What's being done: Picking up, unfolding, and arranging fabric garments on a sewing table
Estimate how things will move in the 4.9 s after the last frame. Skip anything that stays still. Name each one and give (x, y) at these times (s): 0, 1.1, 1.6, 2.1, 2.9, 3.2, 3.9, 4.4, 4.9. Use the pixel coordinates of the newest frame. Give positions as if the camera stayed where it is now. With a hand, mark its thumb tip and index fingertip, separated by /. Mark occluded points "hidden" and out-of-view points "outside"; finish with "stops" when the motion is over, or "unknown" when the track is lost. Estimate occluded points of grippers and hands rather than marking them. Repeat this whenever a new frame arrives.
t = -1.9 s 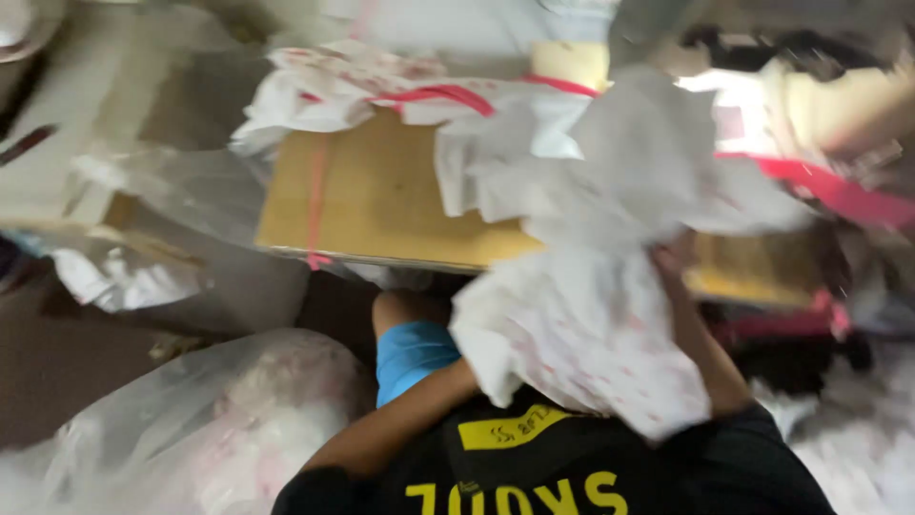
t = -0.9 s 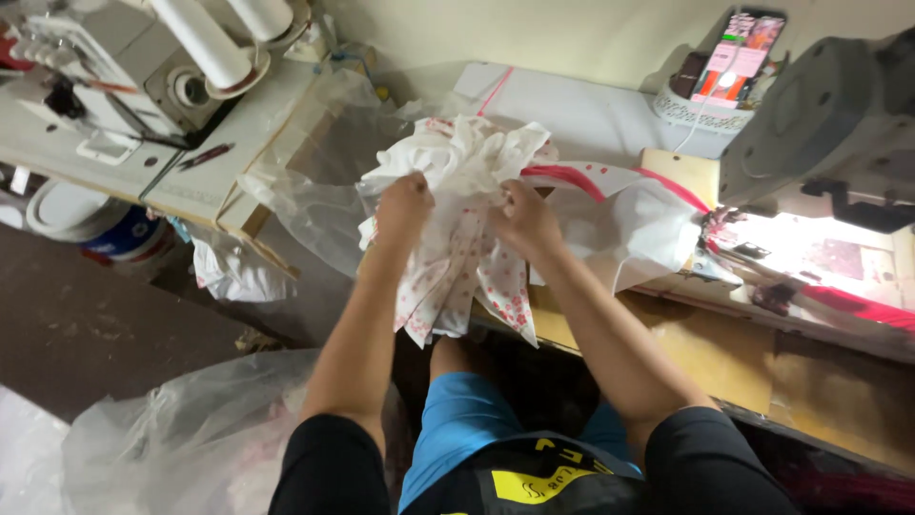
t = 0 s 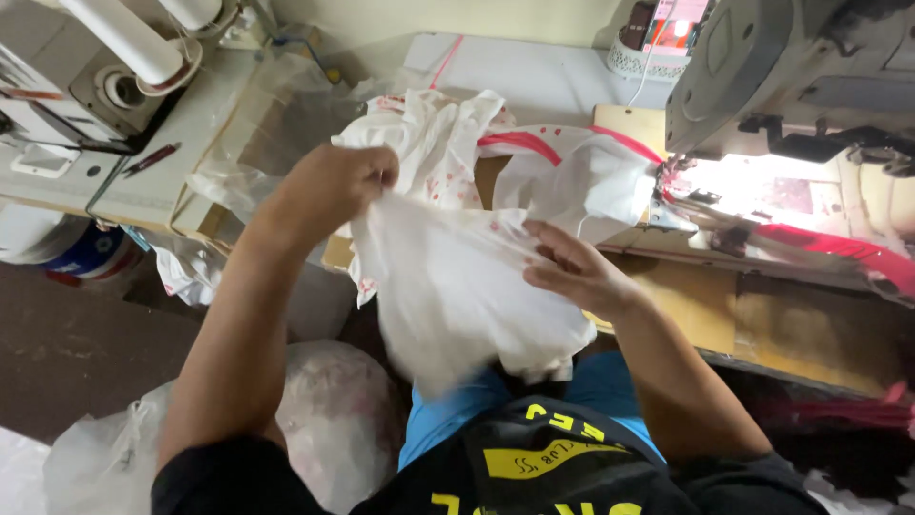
white floral underwear piece: (465, 286) (472, 276) (538, 272) (570, 282) (609, 219) (624, 228) (633, 246) (605, 230) (602, 168)
left hand: (383, 196)/(396, 189) (508, 216)/(498, 183) (581, 190)/(579, 180) (645, 233)/(656, 203) (580, 218)/(579, 201) (614, 191)/(620, 142) (578, 314)/(584, 317) (609, 187)/(606, 188) (639, 208)/(641, 181)
right hand: (521, 264)/(528, 215) (507, 328)/(499, 311) (583, 314)/(579, 287) (647, 312)/(644, 318) (645, 297)/(636, 303) (648, 252)/(641, 260) (739, 263)/(733, 253) (655, 264)/(644, 274) (650, 259)/(659, 236)

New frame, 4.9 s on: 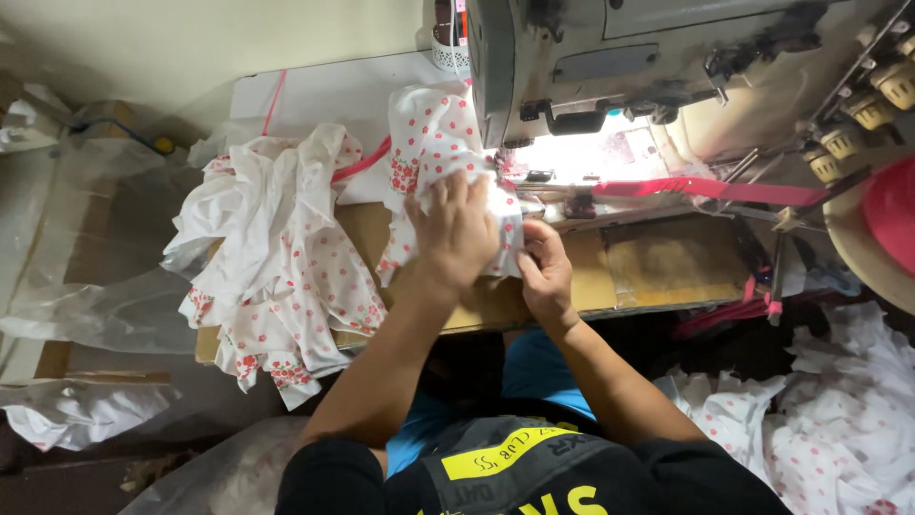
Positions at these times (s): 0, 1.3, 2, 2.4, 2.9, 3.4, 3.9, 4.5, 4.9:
white floral underwear piece: (443, 179) (538, 285) (388, 253) (443, 237) (456, 251) (464, 249) (453, 227) (452, 238) (452, 225)
left hand: (487, 208)/(482, 181) (447, 338)/(439, 331) (367, 271)/(359, 256) (486, 221)/(508, 192) (510, 204)/(498, 178) (490, 229)/(488, 189) (453, 160)/(452, 133) (441, 311)/(435, 300) (430, 283)/(446, 270)
right hand: (518, 249)/(518, 225) (638, 248)/(625, 256) (416, 321)/(422, 294) (498, 264)/(497, 261) (552, 251)/(548, 252) (542, 278)/(537, 279) (509, 250)/(510, 258) (520, 266)/(530, 257) (529, 270)/(529, 245)

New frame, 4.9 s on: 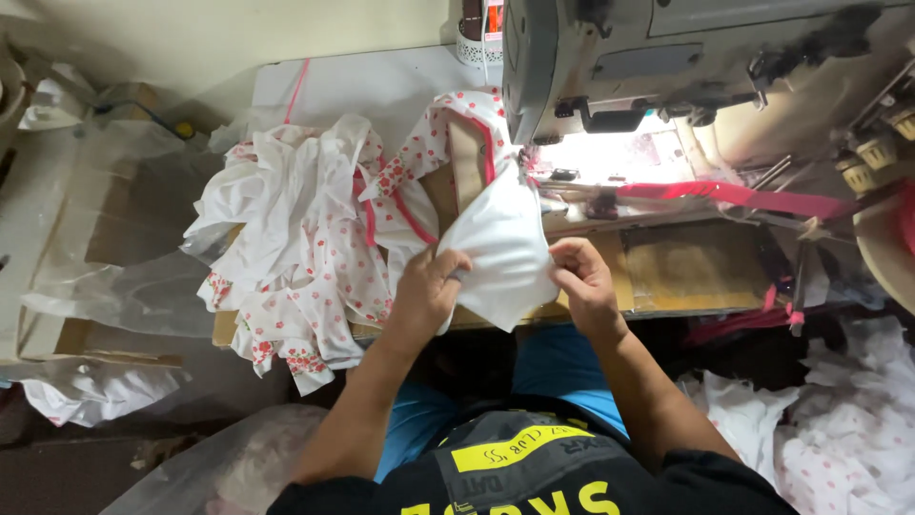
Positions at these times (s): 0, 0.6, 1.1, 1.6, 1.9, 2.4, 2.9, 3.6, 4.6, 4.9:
white floral underwear piece: (479, 222) (462, 146) (442, 140) (447, 137) (447, 137) (447, 137) (447, 137) (447, 137) hidden hidden
white floral underwear piece: hidden hidden (319, 250) (380, 272) (387, 286) (426, 255) (453, 265) (474, 215) (511, 247) (505, 233)
left hand: (452, 279)/(468, 266) (430, 153)/(440, 132) (328, 255)/(323, 249) (436, 316)/(441, 317) (398, 205)/(382, 197) (490, 187)/(495, 186) (513, 232)/(519, 190) (438, 256)/(437, 248) (462, 296)/(471, 305) (487, 308)/(507, 291)
right hand: (550, 270)/(552, 245) (527, 207)/(518, 192) (415, 194)/(415, 170) (416, 288)/(428, 293) (412, 302)/(424, 307) (490, 274)/(484, 256) (535, 291)/(535, 296) (544, 278)/(542, 286) (622, 296)/(615, 277) (547, 231)/(543, 223)

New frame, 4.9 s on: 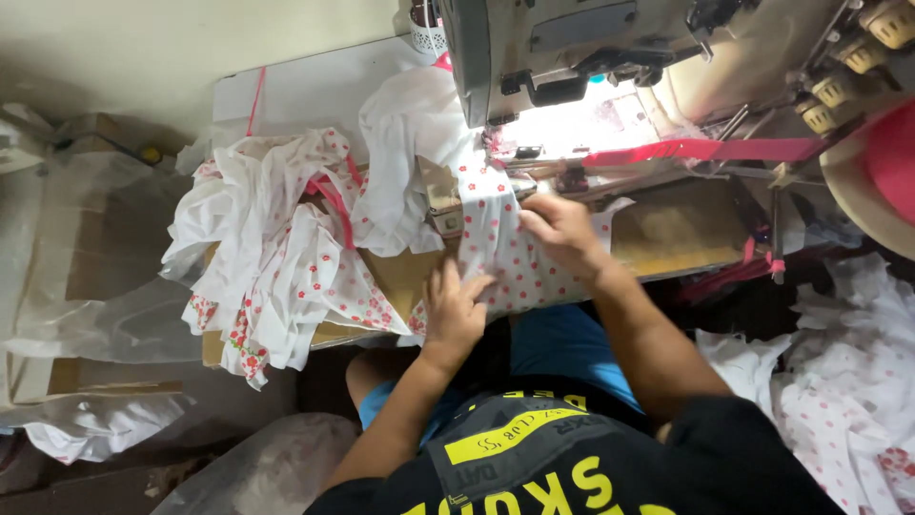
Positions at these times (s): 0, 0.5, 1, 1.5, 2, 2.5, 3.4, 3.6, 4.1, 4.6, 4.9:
white floral underwear piece: (483, 222) (454, 202) (431, 160) (413, 117) (446, 203) (430, 272) (436, 249) (444, 249) (460, 231) (464, 225) (453, 209)
left hand: (476, 298)/(492, 279) (443, 205)/(434, 177) (493, 201)/(478, 186) (444, 121)/(445, 96) (475, 264)/(476, 254) (464, 347)/(461, 336) (470, 210)/(486, 177) (486, 214)/(484, 178) (478, 216)/(478, 223) (450, 167)/(447, 137) (466, 174)/(459, 140)
right hand: (525, 214)/(520, 207) (521, 227)/(515, 238) (512, 226)/(509, 214) (507, 200)/(495, 185) (482, 263)/(472, 265) (501, 269)/(535, 267) (505, 255)/(500, 257) (538, 270)/(538, 281) (554, 239)/(552, 245) (529, 267)/(530, 279) (508, 226)/(511, 235)

